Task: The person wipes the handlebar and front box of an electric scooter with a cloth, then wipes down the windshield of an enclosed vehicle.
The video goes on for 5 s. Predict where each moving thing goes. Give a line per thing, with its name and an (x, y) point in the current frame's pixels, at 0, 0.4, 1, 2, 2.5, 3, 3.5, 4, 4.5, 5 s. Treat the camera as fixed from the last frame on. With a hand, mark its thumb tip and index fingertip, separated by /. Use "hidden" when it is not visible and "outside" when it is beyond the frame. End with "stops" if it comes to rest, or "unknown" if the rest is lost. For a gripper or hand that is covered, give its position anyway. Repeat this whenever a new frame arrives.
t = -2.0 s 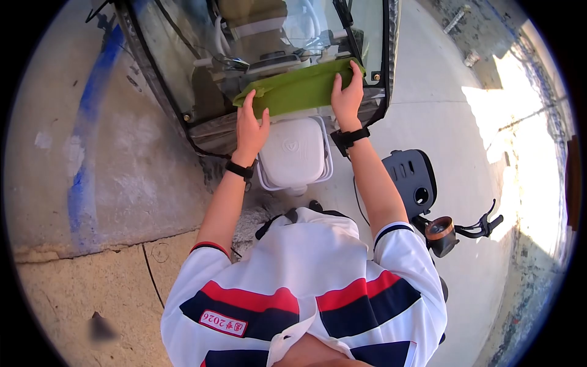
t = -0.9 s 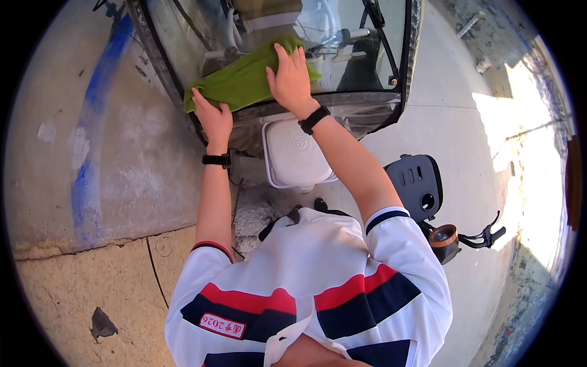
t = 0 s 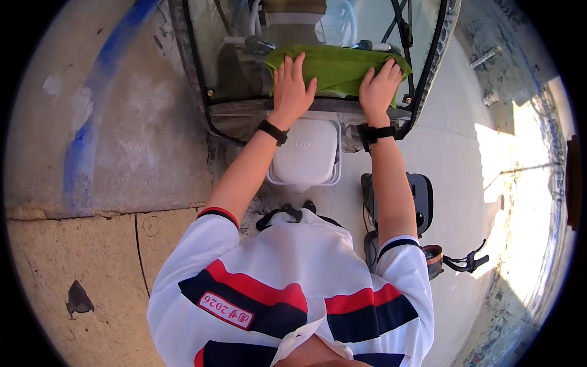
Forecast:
green cloth: (336, 69) (292, 63) (286, 72) (294, 54) (252, 71) (283, 89) (349, 98) (318, 62) (265, 48) (310, 40)
left hand: (314, 79)/(300, 51) (275, 77)/(245, 56) (268, 95)/(241, 74) (273, 57)/(246, 30) (250, 87)/(223, 69) (275, 103)/(254, 83) (328, 111)/(330, 86) (298, 72)/(278, 42) (250, 64)/(225, 48) (281, 51)/(264, 28)
right hand: (369, 68)/(390, 59) (304, 52)/(322, 32) (290, 66)/(301, 44) (321, 54)/(346, 37) (253, 87)/(248, 67) (290, 94)/(299, 74) (375, 95)/(393, 87) (344, 57)/(368, 42) (266, 50)/(261, 29) (341, 35)/(357, 20)

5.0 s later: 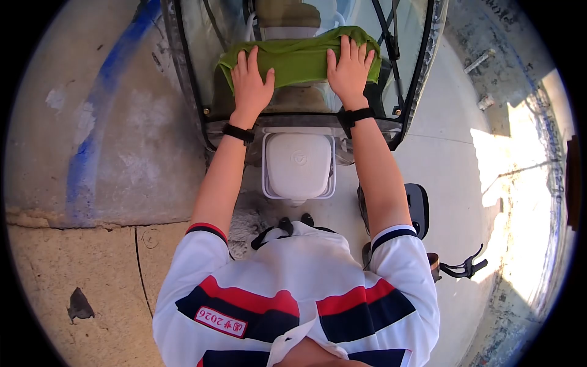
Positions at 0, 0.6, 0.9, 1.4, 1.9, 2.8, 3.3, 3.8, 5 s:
green cloth: (299, 59) (289, 51) (260, 55) (224, 77) (245, 65) (334, 89) (351, 87) (317, 88) (284, 106)
black windshield wiper: (392, 46) (392, 46) (392, 46) (392, 46) (392, 46) (392, 46) (388, 44) (360, 40) (303, 33)
left hand: (271, 70)/(254, 48) (265, 77)/(248, 50) (258, 103)/(241, 79) (264, 121)/(249, 100) (251, 104)/(234, 91) (313, 91)/(305, 67) (330, 96)/(327, 71) (298, 95)/(289, 72) (239, 117)/(234, 110)
right hand: (329, 51)/(344, 36) (314, 27)/(335, 12) (250, 33)/(257, 10) (212, 96)/(196, 82) (239, 60)/(238, 35) (357, 88)/(381, 75) (382, 85)/(401, 73) (346, 88)/(361, 71) (319, 99)/(332, 85)

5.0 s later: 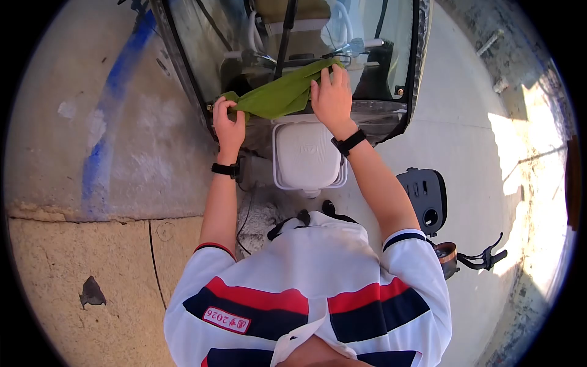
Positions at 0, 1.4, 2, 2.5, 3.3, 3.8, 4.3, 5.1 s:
green cloth: (280, 95) (343, 59) (336, 68) (336, 71) (339, 98) (345, 102) (333, 99) (346, 73)
left hand: (239, 110)/(232, 103) (319, 91)/(310, 70) (319, 102)/(315, 83) (319, 106)/(316, 87) (318, 107)/(317, 88) (316, 112)/(318, 92) (302, 119)/(303, 99) (318, 103)/(310, 76)
right hand: (314, 84)/(325, 69) (353, 30)/(361, 12) (328, 51)/(334, 29) (335, 52)/(342, 31) (369, 104)/(374, 93) (383, 109)/(391, 97) (345, 92)/(350, 73) (368, 42)/(388, 30)

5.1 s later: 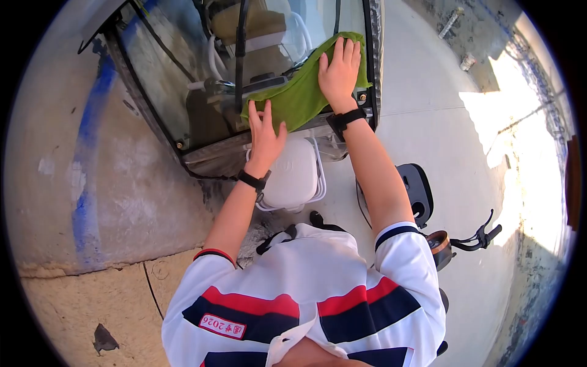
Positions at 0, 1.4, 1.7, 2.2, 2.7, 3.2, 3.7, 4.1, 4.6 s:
green cloth: (305, 90) (284, 45) (265, 37) (282, 11) (275, 9) (277, 16) outside (274, 1) outside
left hand: (281, 125)/(269, 100) (243, 72)/(235, 51) (230, 51)/(208, 32) (254, 40)/(236, 15) (248, 44)/(235, 15) (248, 47)/(230, 20) (255, 43)/(234, 16) stops
right hand: (322, 54)/(340, 38) (299, 10)/outside (276, 12)/outside outside outside (276, 0)/outside outside outside outside

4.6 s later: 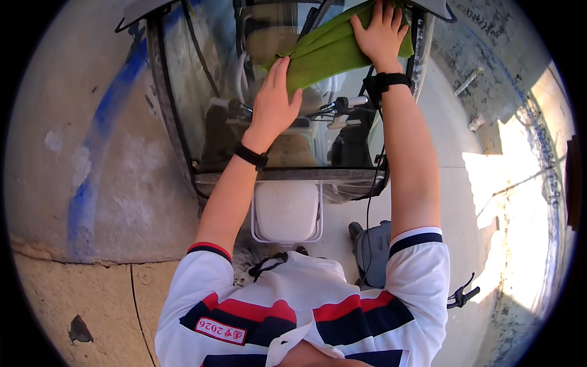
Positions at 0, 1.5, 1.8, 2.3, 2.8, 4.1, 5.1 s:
green cloth: (335, 48) (322, 89) (318, 71) (312, 86) (302, 113) (316, 111) (320, 99)
left hand: (300, 89)/(286, 57) (279, 127)/(270, 99) (283, 121)/(272, 93) (283, 123)/(273, 95) (277, 133)/(271, 106) (281, 118)/(271, 94) (284, 116)/(273, 93)
right hand: (353, 18)/outside (335, 53)/(365, 29) (326, 33)/(351, 3) (305, 66)/(315, 33) (293, 119)/(291, 90) (316, 98)/(334, 68) (316, 75)/(339, 42)

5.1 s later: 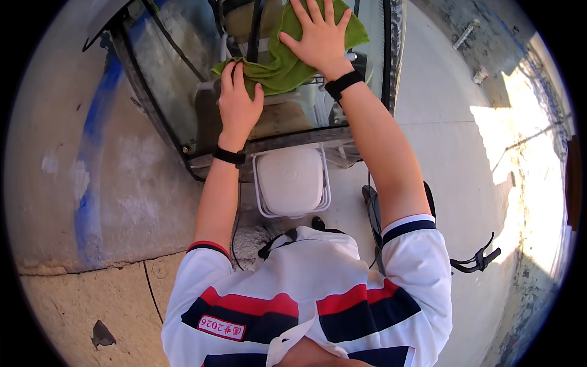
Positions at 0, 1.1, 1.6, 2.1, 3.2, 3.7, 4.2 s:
green cloth: (292, 57) (287, 65) (298, 75) (297, 87) (297, 77) (297, 89) (281, 78)
left hand: (258, 83)/(241, 62) (259, 93)/(243, 67) (258, 96)/(243, 69) (259, 102)/(244, 74) (259, 108)/(245, 82) (262, 111)/(247, 86) (257, 114)/(245, 88)
right hand: (282, 34)/outside (279, 45)/(290, 12) (307, 54)/(329, 26) (317, 74)/(353, 57) (320, 58)/(354, 34) (317, 75)/(351, 53) (261, 71)/(261, 40)

